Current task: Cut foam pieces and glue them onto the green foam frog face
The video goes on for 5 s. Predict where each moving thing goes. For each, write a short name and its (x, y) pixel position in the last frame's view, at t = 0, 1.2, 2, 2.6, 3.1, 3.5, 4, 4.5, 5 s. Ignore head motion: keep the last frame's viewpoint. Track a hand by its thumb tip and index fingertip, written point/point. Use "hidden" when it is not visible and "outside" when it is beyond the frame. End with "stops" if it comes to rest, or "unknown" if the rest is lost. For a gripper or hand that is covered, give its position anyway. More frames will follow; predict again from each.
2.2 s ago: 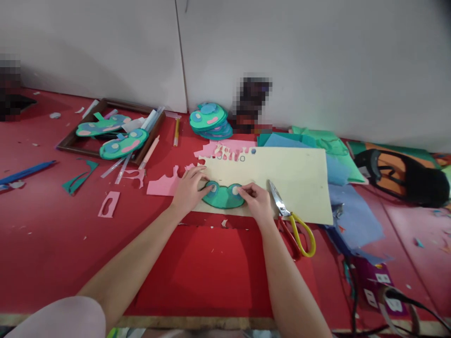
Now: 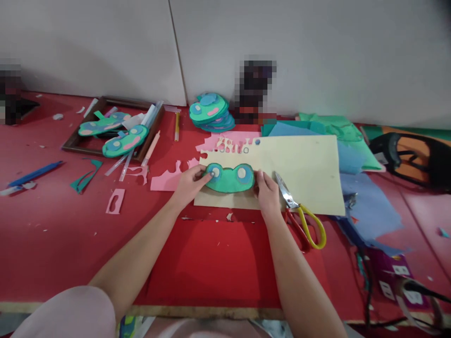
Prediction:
right hand: (259, 170)/(249, 177) (247, 175)/(248, 173) (238, 178)/(238, 179) (247, 173)/(243, 174) (250, 175)/(248, 177) (241, 178)/(241, 180) (242, 175)/(244, 184) stops

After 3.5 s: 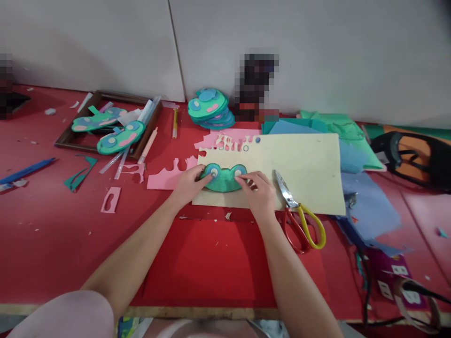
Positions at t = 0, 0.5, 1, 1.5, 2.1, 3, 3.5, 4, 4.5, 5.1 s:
left hand: (214, 174)/(205, 179) (214, 176)/(209, 178) (216, 175)/(209, 180) (215, 176)/(209, 180) (215, 177)/(210, 180) (217, 177)/(210, 181) (217, 175)/(209, 180) (216, 175)/(210, 179) (216, 176)/(211, 178) (211, 169)/(214, 171)

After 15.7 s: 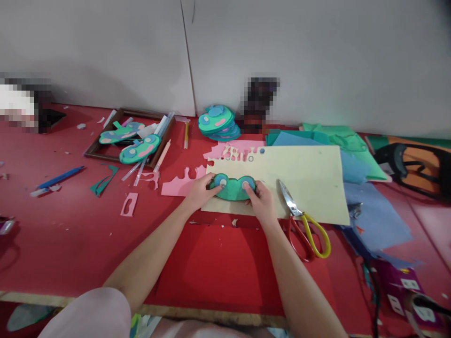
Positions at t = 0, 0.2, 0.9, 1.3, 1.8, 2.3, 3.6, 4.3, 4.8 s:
green foam frog face with blue patch and pink mouth: (216, 118) (216, 118) (216, 118) (216, 118) (216, 118) (216, 118) (220, 99) (218, 116) (216, 100)
left hand: (224, 185)/(220, 183) (224, 185)/(220, 183) (224, 183)/(220, 183) (224, 183)/(219, 184) (224, 183)/(219, 185) (216, 174)/(214, 171) (199, 105)/(198, 102) (205, 120)/(200, 121) (202, 104)/(202, 100)

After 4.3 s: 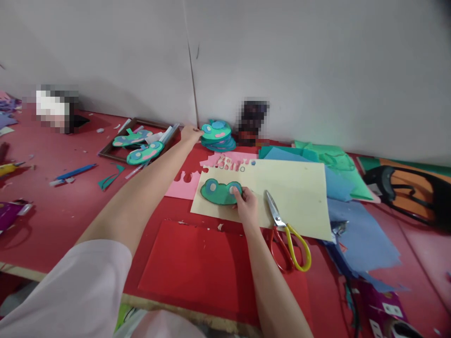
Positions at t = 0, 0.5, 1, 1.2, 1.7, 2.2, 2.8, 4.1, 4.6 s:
green foam frog face with blue patch and pink mouth: (216, 130) (213, 116) (214, 131) (214, 131) (217, 126) (213, 130) (209, 134) stops
green foam frog face with pink mouth: (145, 154) (145, 154) (145, 154) (145, 154) (145, 154) (145, 154) (145, 152) (210, 126) (210, 126)
green foam piece with blue spots: hidden hidden hidden hidden hidden hidden hidden (142, 156) (171, 127)
left hand: (205, 132)/(201, 133) (203, 119)/(203, 116) (205, 135)/(202, 130) (205, 134)/(200, 132) (208, 129)/(208, 124) (204, 129)/(202, 124) (153, 162)/(153, 147) (180, 154)/(181, 136) (158, 133)/(164, 135)

